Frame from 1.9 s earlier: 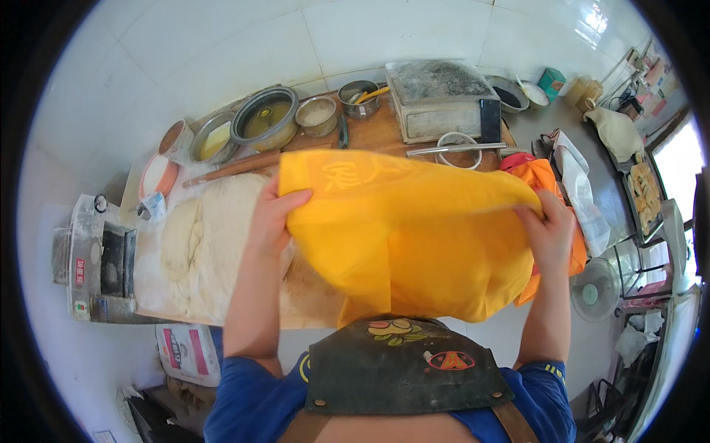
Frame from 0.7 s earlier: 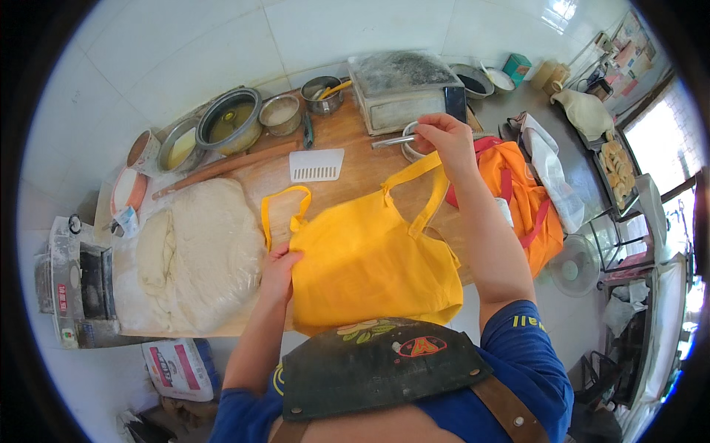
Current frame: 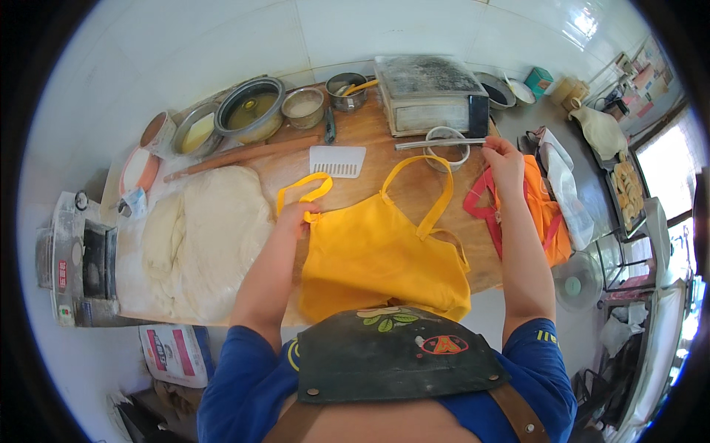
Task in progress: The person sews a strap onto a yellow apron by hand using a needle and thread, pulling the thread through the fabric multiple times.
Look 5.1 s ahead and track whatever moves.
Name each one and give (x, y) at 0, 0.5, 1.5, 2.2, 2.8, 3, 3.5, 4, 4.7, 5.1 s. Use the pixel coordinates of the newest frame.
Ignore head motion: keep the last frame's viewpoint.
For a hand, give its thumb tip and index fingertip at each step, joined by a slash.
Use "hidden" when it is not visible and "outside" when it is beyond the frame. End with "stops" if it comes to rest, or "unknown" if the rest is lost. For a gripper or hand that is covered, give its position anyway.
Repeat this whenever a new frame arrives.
yellow apron: (383, 257) (366, 249) (370, 247) (365, 247) (355, 245) (360, 261) (368, 254) (378, 252) (392, 257) (393, 263)
needle with white thread: (479, 144) (406, 168) hidden hidden hidden hidden hidden hidden (452, 162) (430, 180)
left hand: (316, 203)/(316, 205) (267, 89)/(273, 82) (178, 240)/(171, 232) (321, 265)/(315, 263) (345, 297)/(333, 271) (310, 261)/(299, 251) (326, 276)/(332, 271) (321, 280)/(328, 278) (341, 282)/(342, 263) (345, 305)/(345, 285)
right hand: (485, 150)/(486, 140) (398, 155)/(393, 152) (315, 134)/(324, 151) (331, 252)/(333, 249) (332, 283)/(335, 287) (332, 226)/(335, 221) (315, 252)/(316, 252) (316, 269)/(320, 264) (456, 161)/(459, 158) (438, 176)/(442, 174)

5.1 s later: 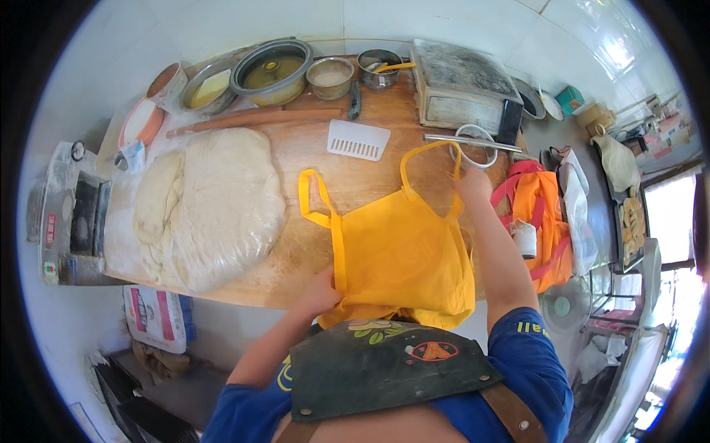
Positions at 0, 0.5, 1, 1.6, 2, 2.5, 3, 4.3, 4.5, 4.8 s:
needle with white thread: (455, 179) (419, 198) (379, 220) (394, 229) (384, 239) (385, 228) (386, 226) hidden hidden (469, 251)
left hand: (343, 292)/(346, 272) (346, 297)/(344, 274) (322, 209)/(312, 205) (323, 118)/(324, 118) (303, 144)/(304, 137) (335, 233)/(331, 240) (341, 243)/(335, 246) (325, 250)/(319, 250) (331, 274)/(322, 272) (336, 285)/(326, 274)
right hand: (461, 175)/(465, 174) (336, 215)/(343, 209) (356, 242)/(356, 239) (360, 265)/(364, 263) (351, 275)/(357, 275) (346, 253)/(350, 252) (344, 247)/(345, 237) (580, 257)/(584, 242) (464, 230)/(472, 226) (436, 250)/(446, 246)

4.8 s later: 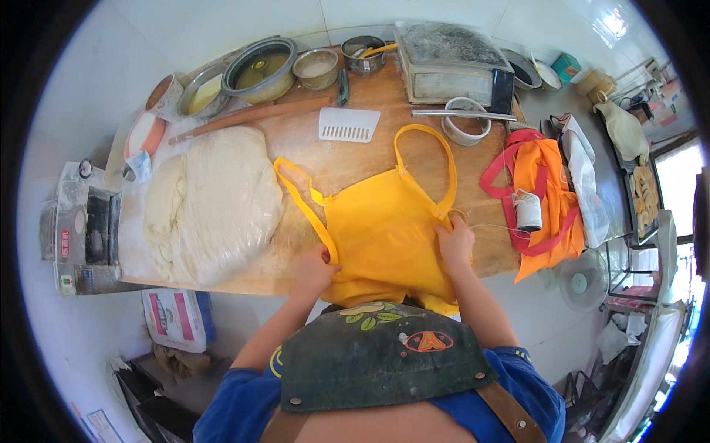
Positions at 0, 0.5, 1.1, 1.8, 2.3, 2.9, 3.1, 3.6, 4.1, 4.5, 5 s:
needle with white thread: (472, 226) hidden hidden hidden (379, 197) (389, 186) (395, 184) (413, 179) (434, 174) (405, 223) (396, 224)
shiny metal rod: (465, 114) (465, 114) (465, 114) (465, 114) (465, 114) (465, 114) (465, 114) (481, 116) (465, 111) stops
left hand: (339, 268)/(328, 258) (335, 218)/(328, 201) (334, 254)/(325, 234) (335, 254)/(330, 231) (338, 254)/(329, 233) (334, 254)/(325, 230) (334, 256)/(323, 228) (335, 257)/(322, 224) (337, 255)/(325, 221) (337, 251)/(328, 233) (330, 240)/(331, 234)
right hand: (437, 227)/(447, 222) (444, 237)/(452, 235) (480, 189)/(488, 189) (411, 147)/(421, 147) (333, 229)/(343, 224) (331, 174)/(338, 168) (375, 186)/(380, 181) (421, 123)/(420, 117) (441, 168)/(439, 174) (379, 249)/(368, 242) (350, 245)/(346, 242)

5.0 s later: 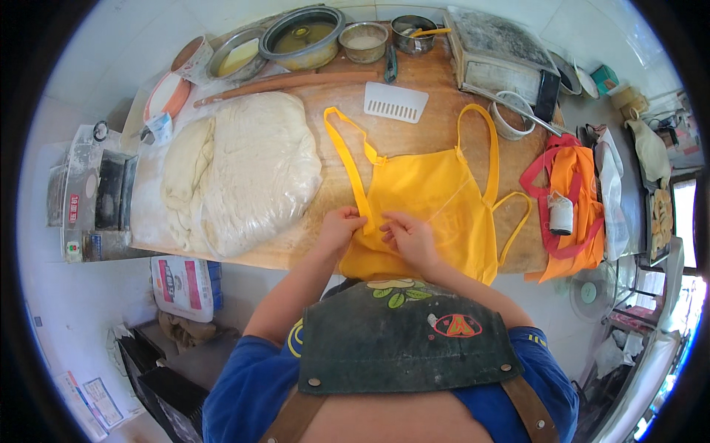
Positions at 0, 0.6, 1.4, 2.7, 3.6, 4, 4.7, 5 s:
yellow apron: (427, 213) (424, 212) (426, 210) (418, 210) (426, 208) (431, 208) (433, 234) (444, 236)
needle with white thread: (437, 210) (428, 210) (447, 203) (446, 194) (431, 201) (437, 199) hidden hidden
left hand: (365, 219)/(366, 213) (365, 220)/(367, 215) (364, 208)/(370, 204) (372, 215)/(375, 213) (373, 219)/(376, 213) (378, 213)/(379, 206) (416, 221)/(429, 201) (437, 197)/(442, 166)
right hand: (389, 226)/(384, 222) (375, 223)/(376, 219) (392, 216)/(392, 211) (404, 211)/(399, 210) (395, 224)/(395, 224) (400, 214)/(400, 207) (439, 187)/(435, 183) (469, 197)/(464, 187)

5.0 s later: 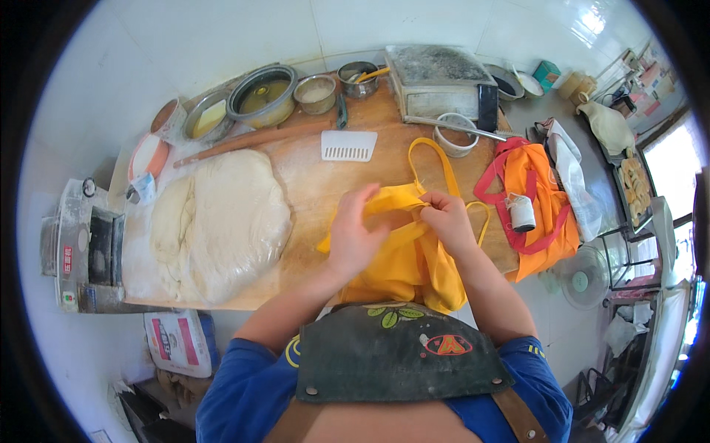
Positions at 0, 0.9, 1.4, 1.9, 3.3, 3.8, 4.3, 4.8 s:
yellow apron: (402, 253) (433, 263) (430, 262) (434, 262) (425, 253) (427, 267) (431, 262) (436, 265)
left hand: (387, 219)/(385, 191) (445, 212)/(443, 213) (437, 202)/(438, 201) (448, 206)/(457, 191) (455, 59)/(460, 45) (446, 241)/(449, 231) (422, 233)/(432, 225) (416, 249)/(425, 242)
right hand: (419, 214)/(413, 207) (461, 220)/(469, 205) (453, 219)/(461, 207) (455, 215)/(456, 208) (458, 234)/(456, 233) (457, 247)/(454, 247) (443, 238)/(443, 237) (435, 255)/(435, 252)

